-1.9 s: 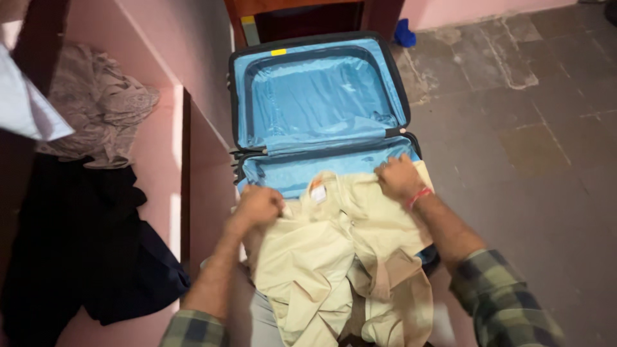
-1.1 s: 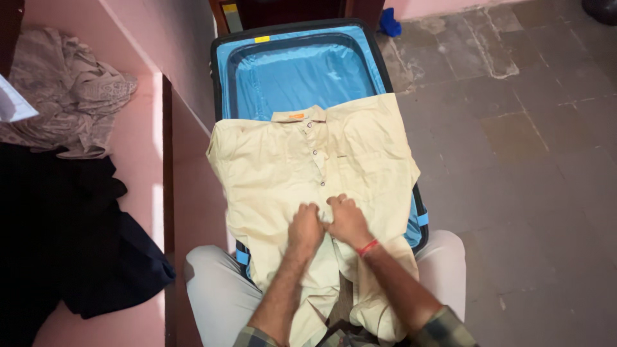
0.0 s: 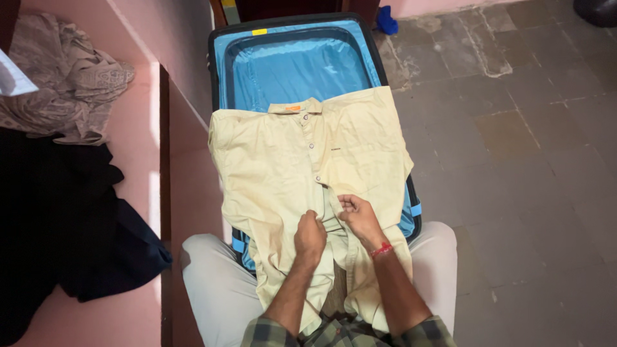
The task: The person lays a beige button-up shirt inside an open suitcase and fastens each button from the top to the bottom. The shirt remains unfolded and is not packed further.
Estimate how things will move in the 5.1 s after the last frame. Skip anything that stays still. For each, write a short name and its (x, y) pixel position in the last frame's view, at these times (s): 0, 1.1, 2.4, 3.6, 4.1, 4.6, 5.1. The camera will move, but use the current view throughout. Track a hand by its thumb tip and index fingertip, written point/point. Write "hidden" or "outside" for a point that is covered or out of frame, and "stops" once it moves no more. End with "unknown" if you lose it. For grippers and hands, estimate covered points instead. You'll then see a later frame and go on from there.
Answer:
left hand: (318, 220)/(316, 215) (309, 222)/(315, 224) (308, 240)/(307, 238) (337, 214)/(337, 210) (333, 220)/(334, 216) (339, 241)/(336, 230) (339, 242)/(337, 223)
right hand: (340, 214)/(335, 200) (333, 232)/(328, 227) (321, 242)/(333, 225) (348, 219)/(343, 208) (350, 223)/(344, 205) (367, 220)/(354, 207) (368, 222)/(350, 203)

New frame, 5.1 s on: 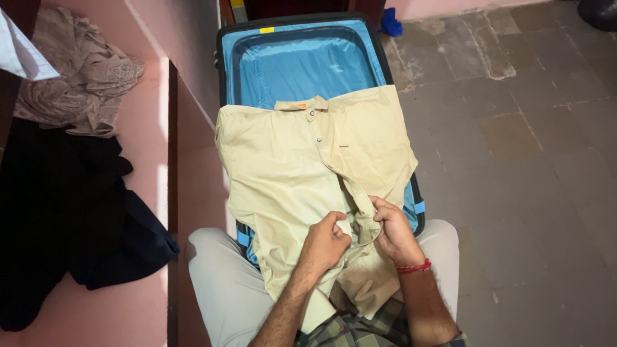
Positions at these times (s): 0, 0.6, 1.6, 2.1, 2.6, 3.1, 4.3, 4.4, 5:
beige button-up shirt: (329, 188) (328, 188) (328, 188) (326, 190) (327, 191) (327, 190) (324, 185) (324, 185) (315, 179)
left hand: (346, 236)/(344, 218) (342, 218)/(341, 214) (340, 214)/(342, 213) (336, 215)/(340, 214) (331, 214)/(332, 212) (332, 214)/(331, 211) (280, 169)/(280, 169) (250, 143)/(246, 139) (209, 96)/(203, 99)
right hand: (375, 217)/(358, 198) (351, 218)/(353, 199) (349, 217)/(351, 200) (342, 222)/(336, 203) (339, 221)/(341, 209) (340, 220)/(341, 211) (376, 144)/(376, 138) (379, 122)/(378, 115) (388, 88)/(391, 79)

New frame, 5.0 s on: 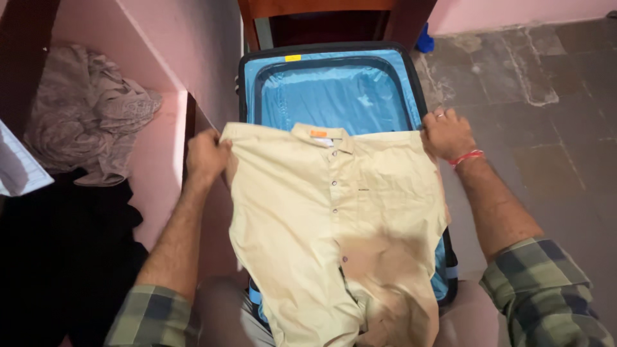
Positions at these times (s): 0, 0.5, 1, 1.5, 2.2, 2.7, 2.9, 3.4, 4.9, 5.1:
beige button-up shirt: (338, 234) (337, 204) (344, 199) (341, 201) (340, 206) (341, 207) (339, 204) (343, 208) (349, 209) (349, 207)
left hand: (229, 140)/(222, 141) (212, 100)/(209, 106) (350, 254)/(346, 242) (336, 281)/(333, 270) (338, 272)/(330, 259) (339, 266)/(340, 259) (347, 264)/(347, 260) (363, 255)/(363, 248) (355, 260)/(355, 259) (356, 262)/(355, 258)
right hand: (425, 133)/(428, 123) (432, 79)/(441, 68) (365, 239)/(365, 221) (354, 287)/(361, 259) (351, 280)/(357, 261) (360, 266)/(355, 257) (357, 264)/(359, 262) (376, 257)/(368, 256) (370, 282)/(367, 269) (365, 276)/(365, 266)

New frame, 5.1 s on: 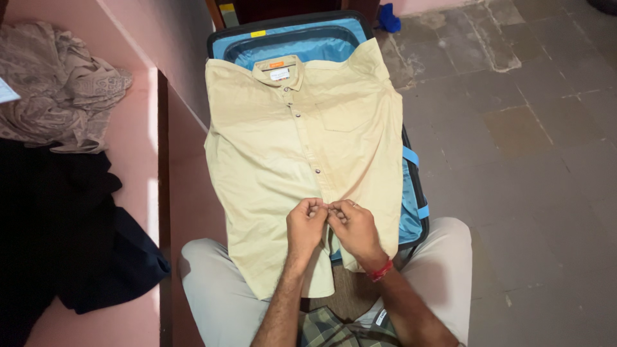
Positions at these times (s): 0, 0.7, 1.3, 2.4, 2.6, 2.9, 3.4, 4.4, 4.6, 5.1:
left hand: (323, 206)/(322, 204) (318, 205)/(308, 195) (322, 206)/(312, 193) (320, 205)/(315, 196) (321, 204)/(320, 199) (316, 203)/(314, 199) (314, 203)/(307, 193) (328, 252)/(316, 244) (329, 249)/(317, 244) (305, 224)/(300, 219)
right hand: (329, 214)/(330, 207) (326, 212)/(329, 206) (330, 212)/(331, 205) (327, 209)/(328, 206) (327, 211)/(328, 208) (325, 212)/(327, 209) (325, 209)/(327, 202) (343, 244)/(344, 237) (348, 236)/(350, 234) (346, 231)/(343, 227)

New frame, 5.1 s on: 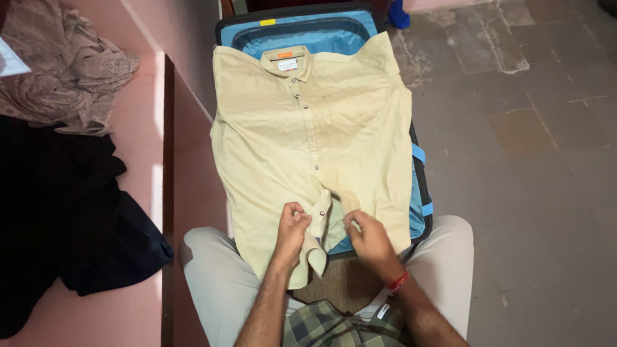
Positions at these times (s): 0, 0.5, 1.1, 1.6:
left hand: (309, 217)/(305, 212) (322, 219)/(324, 222) (328, 226)/(324, 225) (322, 234)/(323, 230)
right hand: (351, 226)/(348, 222) (332, 230)/(332, 227) (342, 232)/(337, 218) (353, 220)/(346, 216)

